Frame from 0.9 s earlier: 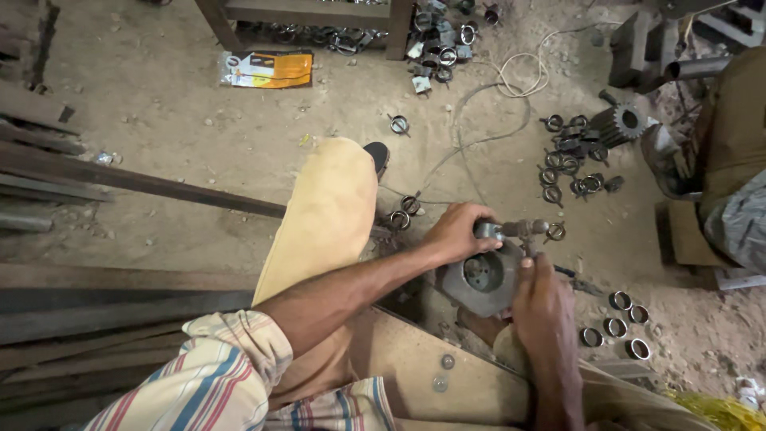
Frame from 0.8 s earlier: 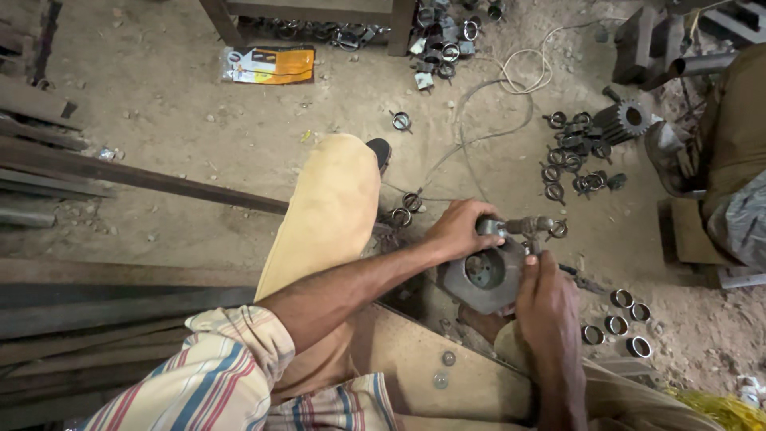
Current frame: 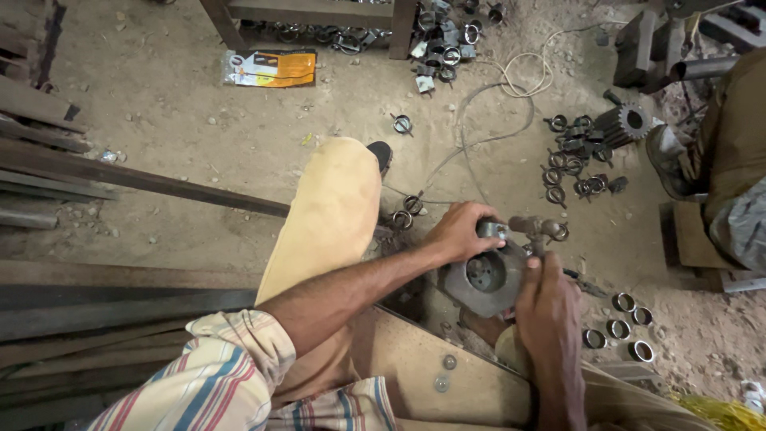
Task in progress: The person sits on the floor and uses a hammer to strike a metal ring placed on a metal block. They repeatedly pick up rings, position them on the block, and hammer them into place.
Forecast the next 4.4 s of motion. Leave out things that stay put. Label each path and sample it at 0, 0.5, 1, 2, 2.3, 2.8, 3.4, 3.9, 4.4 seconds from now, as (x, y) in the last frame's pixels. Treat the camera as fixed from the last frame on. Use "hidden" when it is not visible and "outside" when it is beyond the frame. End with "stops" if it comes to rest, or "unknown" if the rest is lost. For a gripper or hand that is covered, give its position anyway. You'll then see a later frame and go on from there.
ball-peen hammer: (536, 232) (527, 233) (536, 233) (531, 234) (545, 230) (540, 230) (528, 233) (541, 233) (555, 235)

